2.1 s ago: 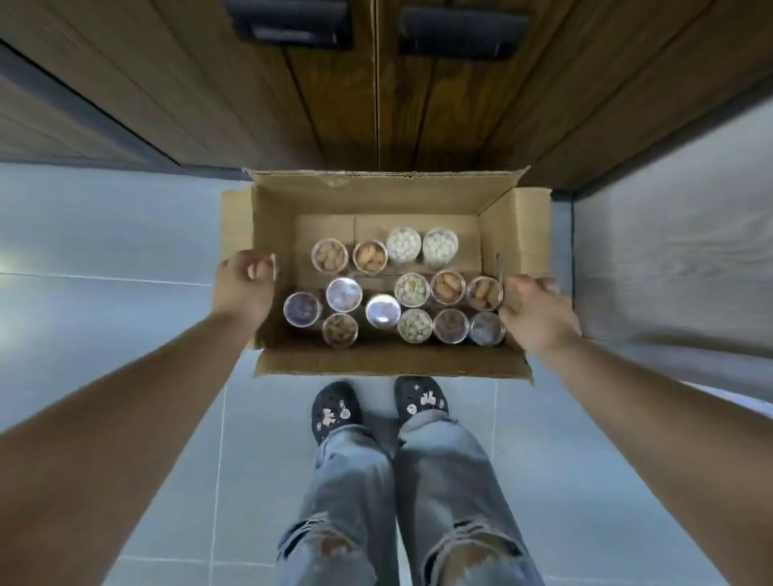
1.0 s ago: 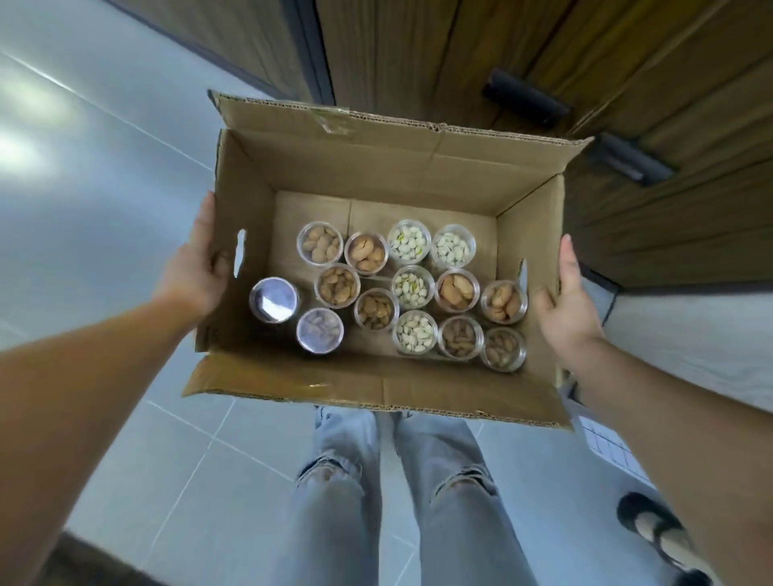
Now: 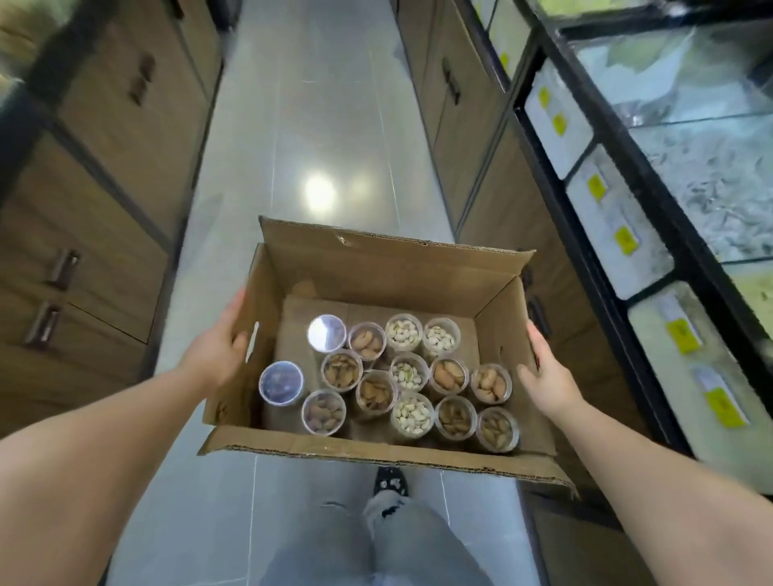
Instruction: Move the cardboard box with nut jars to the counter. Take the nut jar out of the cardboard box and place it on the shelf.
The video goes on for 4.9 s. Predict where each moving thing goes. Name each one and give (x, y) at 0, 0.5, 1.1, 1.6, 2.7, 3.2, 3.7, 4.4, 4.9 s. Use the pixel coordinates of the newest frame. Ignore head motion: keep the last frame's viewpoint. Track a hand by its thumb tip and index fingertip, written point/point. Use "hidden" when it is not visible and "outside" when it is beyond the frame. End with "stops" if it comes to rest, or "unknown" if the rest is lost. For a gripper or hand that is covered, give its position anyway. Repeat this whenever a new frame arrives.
cardboard box: (386, 356) (320, 183) (298, 56) (280, 5) outside outside (249, 15) (254, 48) (254, 48)
pistachio jar: (403, 332) (403, 332) (403, 332) (403, 332) (403, 332) (403, 332) (403, 332) (403, 332) (248, 58)
pistachio jar: (441, 337) (441, 337) (441, 337) (441, 337) (441, 337) (441, 337) (441, 337) (441, 337) (249, 51)
left hand: (244, 330)/(241, 282) (207, 179)/(194, 145) (212, 54)/(196, 28) (207, 6)/outside outside outside (244, 39)/(228, 37) (248, 53)/(238, 53) (253, 59)/(242, 57)
right hand: (519, 364)/(530, 317) (421, 172)/(422, 141) (376, 47)/(372, 23) outside outside outside outside (251, 29)/(241, 28) (254, 51)/(242, 50)

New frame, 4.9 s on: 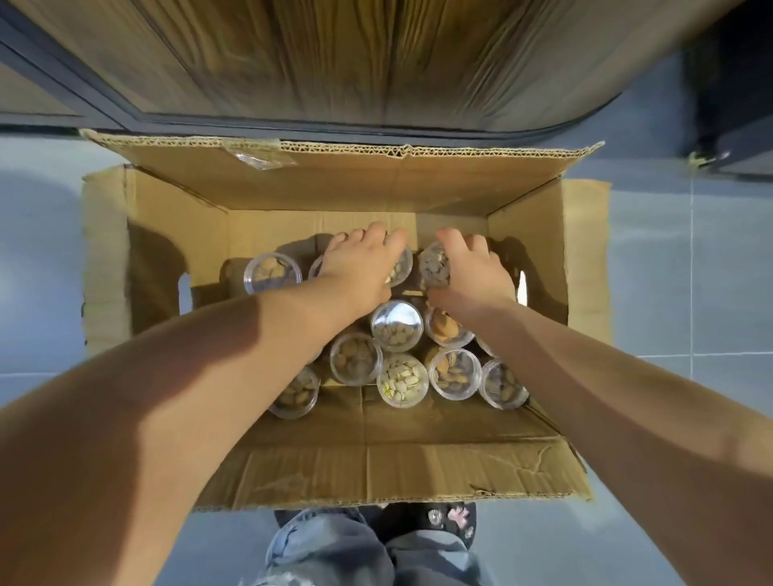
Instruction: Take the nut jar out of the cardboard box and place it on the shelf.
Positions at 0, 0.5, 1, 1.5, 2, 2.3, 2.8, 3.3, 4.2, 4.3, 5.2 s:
left hand: (385, 284)/(399, 234) (355, 431)/(206, 2) unknown
right hand: (435, 287)/(440, 232) (723, 447)/outside unknown

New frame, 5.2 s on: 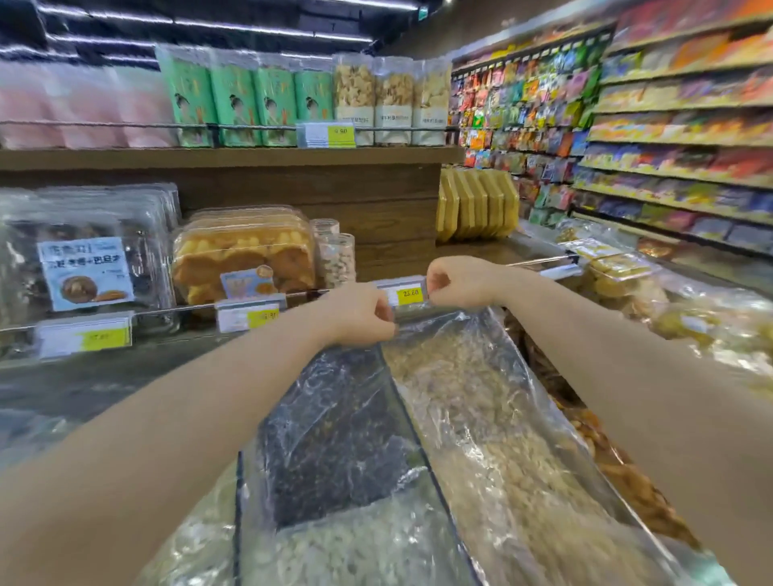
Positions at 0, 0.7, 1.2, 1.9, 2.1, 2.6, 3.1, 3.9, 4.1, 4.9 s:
left hand: (395, 328)/(389, 327) outside outside outside outside outside outside outside outside outside
right hand: (430, 296)/(427, 294) outside outside outside outside outside outside outside outside outside

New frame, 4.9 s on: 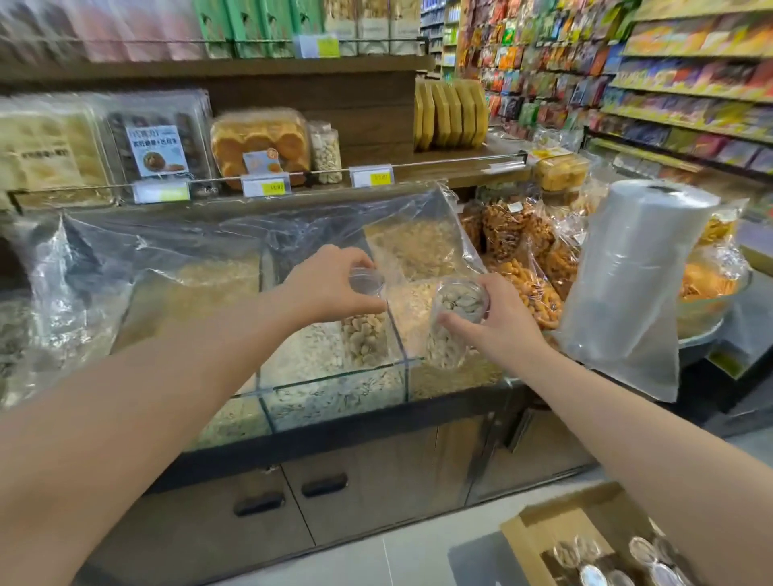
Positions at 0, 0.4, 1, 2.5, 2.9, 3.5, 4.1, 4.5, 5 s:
pistachio jar: (364, 320) (351, 226) (330, 152) (356, 149) stops
pistachio jar: (454, 321) (413, 215) (362, 130) (346, 126) stops
left hand: (392, 304)/(377, 266) (364, 200)/(345, 181) (345, 126)/(326, 118) (374, 138)/(360, 126) (380, 220)/(380, 220) (455, 416)/(455, 414) (673, 560)/(673, 558) (679, 515)/(672, 513) (614, 532)/(608, 528)
right hand: (439, 311)/(461, 284) (401, 196)/(420, 177) (352, 112)/(363, 102) (388, 131)/(391, 125) (408, 181)/(409, 178) (509, 399)/(511, 394) outside outside/(725, 582) (658, 584)/(654, 570)

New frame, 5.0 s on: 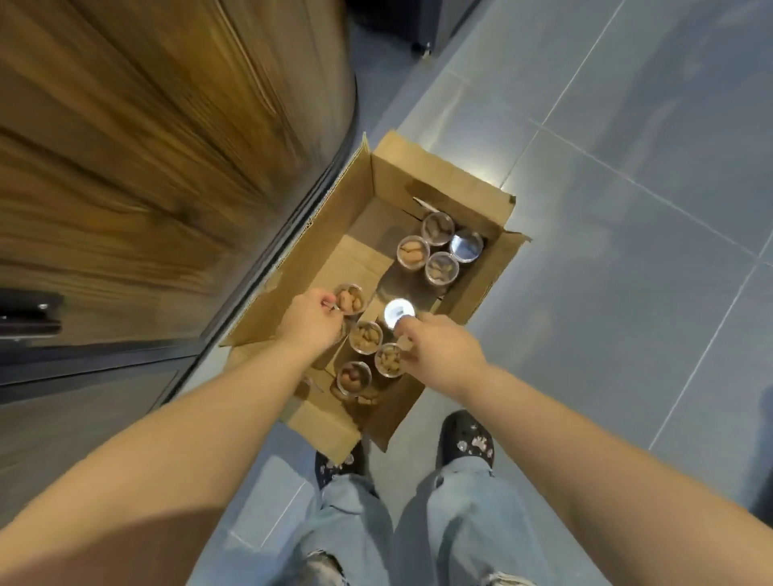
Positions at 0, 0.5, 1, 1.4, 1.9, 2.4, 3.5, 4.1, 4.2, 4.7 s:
almond jar: (311, 359) (334, 328) (318, 318) (277, 470) hidden hidden hidden hidden hidden hidden
almond jar: (399, 314) (388, 321) (413, 317) (468, 436) hidden hidden hidden hidden hidden hidden
left hand: (337, 305)/(334, 297) (342, 341)/(328, 307) (338, 330)/(299, 287) (329, 500)/(218, 432) unknown
right hand: (402, 354)/(397, 328) (401, 336)/(383, 300) (408, 337)/(421, 288) (465, 477)/(464, 358) unknown

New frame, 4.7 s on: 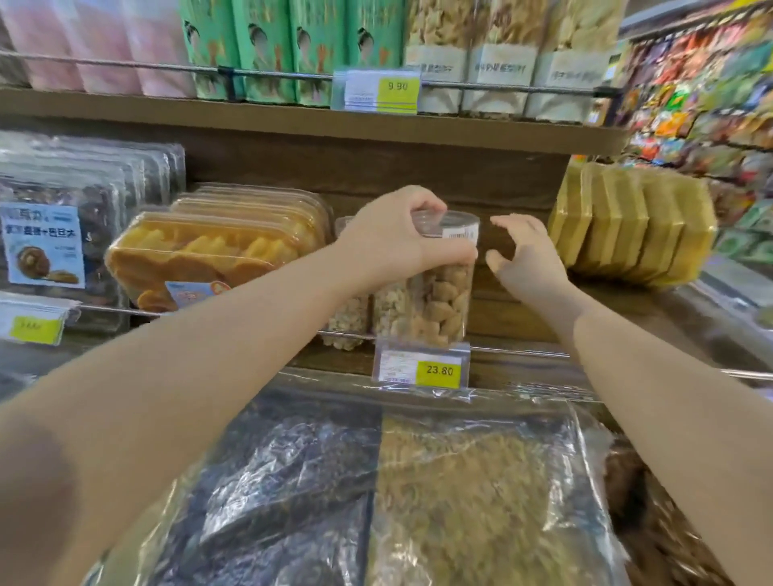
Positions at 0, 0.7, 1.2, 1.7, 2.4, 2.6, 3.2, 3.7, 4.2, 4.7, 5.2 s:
almond jar: (443, 282) (459, 303) (447, 312) (447, 312) hidden hidden hidden hidden hidden hidden hidden
almond jar: (458, 254) (459, 237) (459, 237) (459, 237) hidden hidden hidden hidden hidden hidden hidden
left hand: (477, 249)/(451, 207) (506, 293)/(467, 247) (443, 534)/(434, 479) unknown
right hand: (491, 251)/(495, 218) (520, 291)/(527, 260) (555, 451)/(565, 416) unknown

